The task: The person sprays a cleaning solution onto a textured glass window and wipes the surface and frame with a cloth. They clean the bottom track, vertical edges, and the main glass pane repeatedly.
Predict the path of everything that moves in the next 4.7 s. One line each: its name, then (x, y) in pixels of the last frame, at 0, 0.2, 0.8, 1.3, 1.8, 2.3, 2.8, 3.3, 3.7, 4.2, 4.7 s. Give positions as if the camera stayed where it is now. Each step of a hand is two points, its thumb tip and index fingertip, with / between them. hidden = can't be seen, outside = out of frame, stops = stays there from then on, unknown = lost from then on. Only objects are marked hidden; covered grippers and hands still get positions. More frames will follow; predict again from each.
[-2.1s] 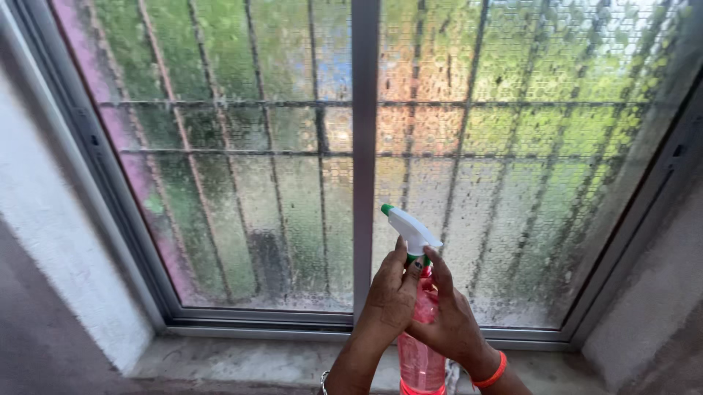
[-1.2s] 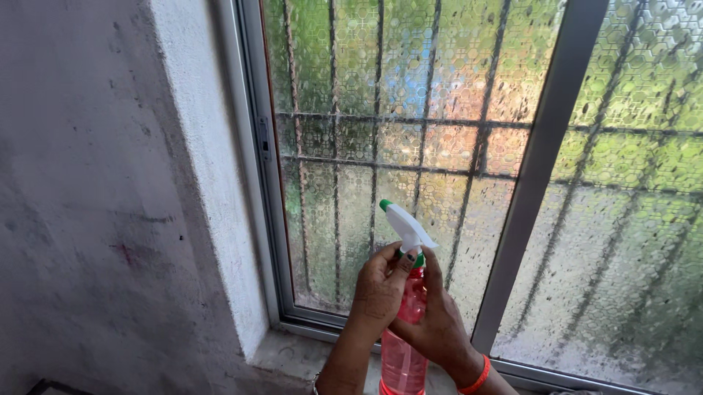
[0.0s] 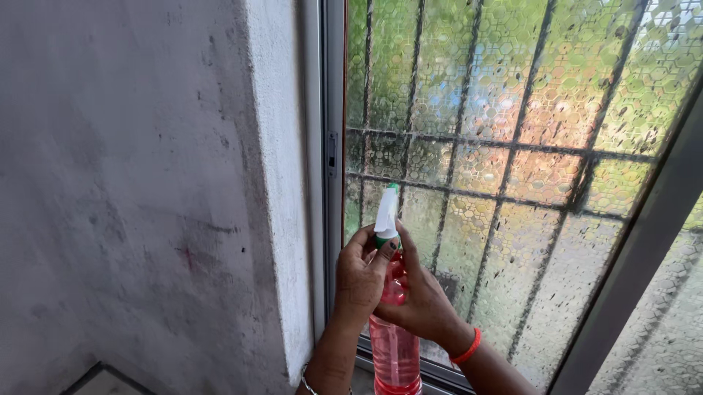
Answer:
pink spray bottle with white nozzle: (393, 294) (377, 285) (400, 288) (472, 318) outside outside outside outside outside outside outside
left hand: (392, 240)/(388, 225) (383, 231)/(367, 221) (400, 247)/(391, 214) (479, 278)/(478, 247) outside/(701, 341) outside outside outside outside outside outside
right hand: (369, 305)/(401, 222) (351, 288)/(387, 215) (372, 280)/(401, 232) (445, 309)/(473, 281) outside/(690, 373) outside outside outside outside outside outside

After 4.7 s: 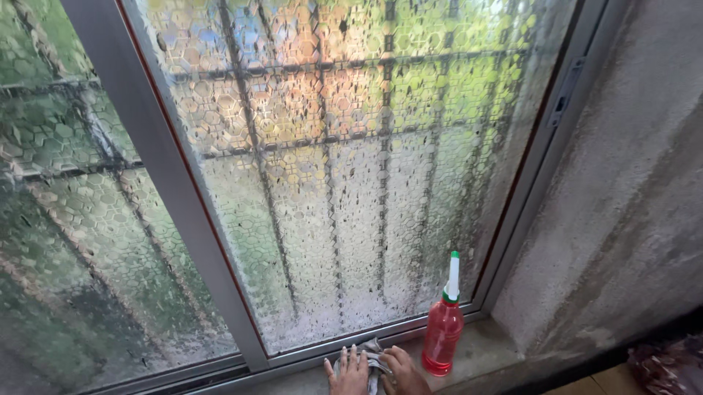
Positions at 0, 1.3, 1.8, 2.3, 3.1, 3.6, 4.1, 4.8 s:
grey-white cleaning cloth: (372, 360) (342, 372) outside outside outside outside outside outside
left hand: (370, 382)/(363, 343) (342, 393)/(328, 356) outside outside outside outside outside outside
right hand: (379, 375)/(377, 352) (349, 374)/(352, 368) outside/(259, 387) outside outside outside outside outside

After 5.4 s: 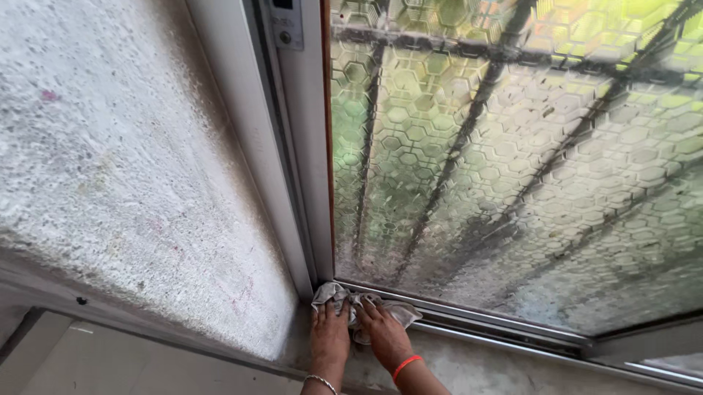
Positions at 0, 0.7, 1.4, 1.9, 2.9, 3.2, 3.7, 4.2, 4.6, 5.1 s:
grey-white cleaning cloth: (357, 307) (441, 324) (522, 344) (518, 341) (523, 331) (485, 325) (422, 314) (403, 310) (348, 296) (350, 249)
left hand: (341, 320)/(345, 299) (417, 340)/(429, 310) (517, 364)/(524, 338) (502, 358)/(502, 335) (527, 356)/(530, 331) (476, 352)/(478, 325) (412, 331)/(411, 308) (395, 326)/(395, 304) (342, 313)/(337, 293) (353, 265)/(340, 240)
right hand: (372, 329)/(358, 307) (458, 341)/(449, 320) (561, 369)/(544, 342) (535, 371)/(525, 341) (554, 361)/(565, 336) (505, 352)/(512, 326) (451, 340)/(445, 311) (406, 328)/(418, 301) (362, 316)/(355, 287) (377, 279)/(369, 245)

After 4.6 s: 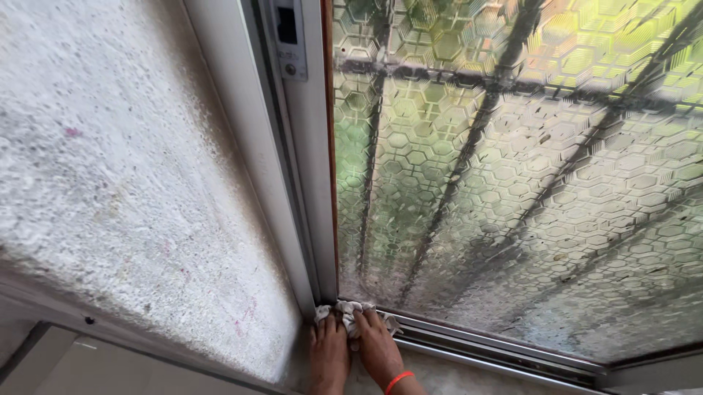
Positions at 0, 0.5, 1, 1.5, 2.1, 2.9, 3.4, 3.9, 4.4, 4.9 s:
grey-white cleaning cloth: (349, 318) (351, 270) (340, 205) (341, 238) (337, 80) (331, 87) (343, 177) (348, 252) (404, 203) (501, 208)
left hand: (344, 336)/(339, 315) (354, 287)/(341, 261) (364, 251)/(345, 219) (386, 275)/(362, 249) (400, 158)/(368, 108) (402, 172)/(366, 105) (397, 230)/(367, 193) (391, 285)/(365, 249) (456, 257)/(422, 206) (523, 258)/(506, 222)
right hand: (364, 339)/(356, 309) (378, 302)/(369, 267) (358, 219)/(334, 184) (371, 245)/(343, 221) (372, 55)/outside (373, 43)/outside (361, 166)/(334, 121) (357, 267)/(339, 233) (466, 210)/(441, 165) (578, 243)/(576, 185)

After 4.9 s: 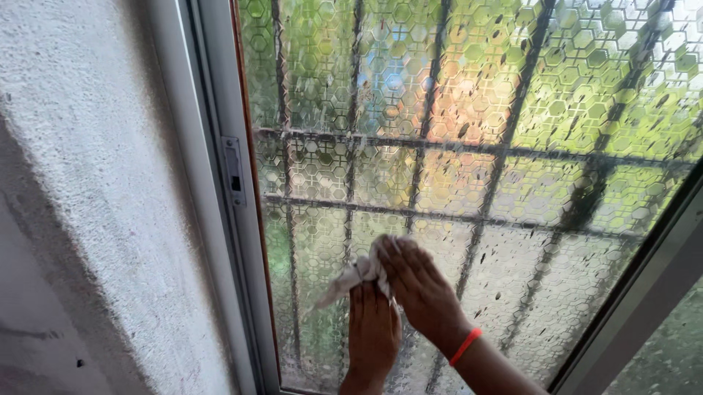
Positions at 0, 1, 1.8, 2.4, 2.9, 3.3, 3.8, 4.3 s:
grey-white cleaning cloth: (365, 270) (406, 343) (429, 356) (516, 303) (525, 342) (511, 385) (503, 385) outside
left hand: (393, 307)/(378, 283) (451, 382)/(419, 351) outside/(439, 369) (537, 339)/(526, 299) (535, 369)/(535, 341) outside/(517, 383) outside/(507, 378) outside
right hand: (397, 284)/(385, 250) (433, 353)/(411, 324) (460, 362)/(440, 336) (569, 316)/(569, 284) (564, 359)/(563, 333) outside/(544, 379) outside/(543, 388) outside

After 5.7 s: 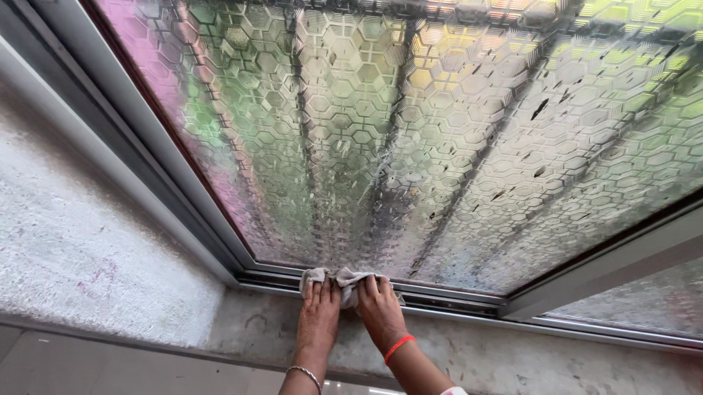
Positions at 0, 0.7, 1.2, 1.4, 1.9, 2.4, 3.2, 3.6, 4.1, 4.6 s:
grey-white cleaning cloth: (346, 285) (429, 298) (357, 287) (315, 280) (267, 271) (274, 278) (428, 302) (462, 301) (449, 304) (380, 293)
left hand: (331, 304)/(332, 278) (425, 324)/(429, 297) (356, 307)/(356, 281) (313, 300)/(311, 274) (269, 288)/(264, 267) (286, 299)/(281, 271) (433, 318)/(435, 292) (472, 310)/(471, 290) (458, 315)/(457, 292) (376, 305)/(373, 283)
right hand: (365, 302)/(364, 280) (469, 310)/(464, 297) (381, 301)/(378, 288) (337, 297)/(338, 286) (286, 290)/(282, 273) (301, 298)/(293, 274) (461, 312)/(455, 294) (492, 311)/(491, 292) (478, 314)/(476, 292) (397, 313)/(396, 288)

